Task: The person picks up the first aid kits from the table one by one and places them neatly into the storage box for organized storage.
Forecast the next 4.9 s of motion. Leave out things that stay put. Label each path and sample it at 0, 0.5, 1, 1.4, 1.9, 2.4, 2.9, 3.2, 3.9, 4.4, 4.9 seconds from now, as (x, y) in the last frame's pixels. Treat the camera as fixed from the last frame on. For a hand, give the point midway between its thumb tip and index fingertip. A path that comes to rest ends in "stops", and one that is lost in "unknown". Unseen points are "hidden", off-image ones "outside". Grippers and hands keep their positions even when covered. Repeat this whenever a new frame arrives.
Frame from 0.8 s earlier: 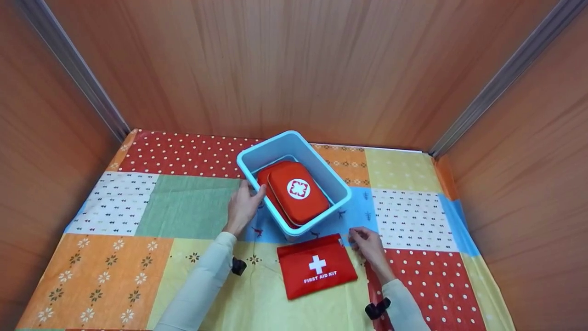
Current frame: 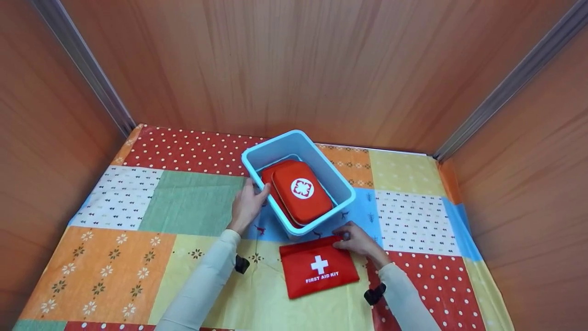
flat red first aid kit pouch: (319, 266) (318, 267) (323, 267) (334, 267) (346, 264) (354, 257) (361, 247) (366, 244) (374, 231) (380, 223) (386, 211)
right hand: (329, 239) (331, 243) (338, 246) (351, 250) (366, 250) (378, 249) (387, 242) (392, 240) (400, 232) (408, 226) (413, 219)

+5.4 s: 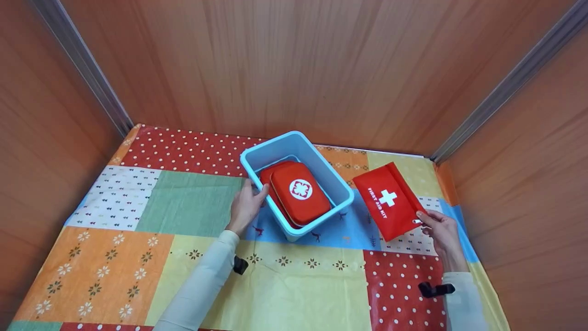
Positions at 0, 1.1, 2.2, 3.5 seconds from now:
flat red first aid kit pouch: (389, 200) (382, 174) (346, 167) (310, 178)
right hand: (414, 211) (407, 186) (373, 174) (339, 177)

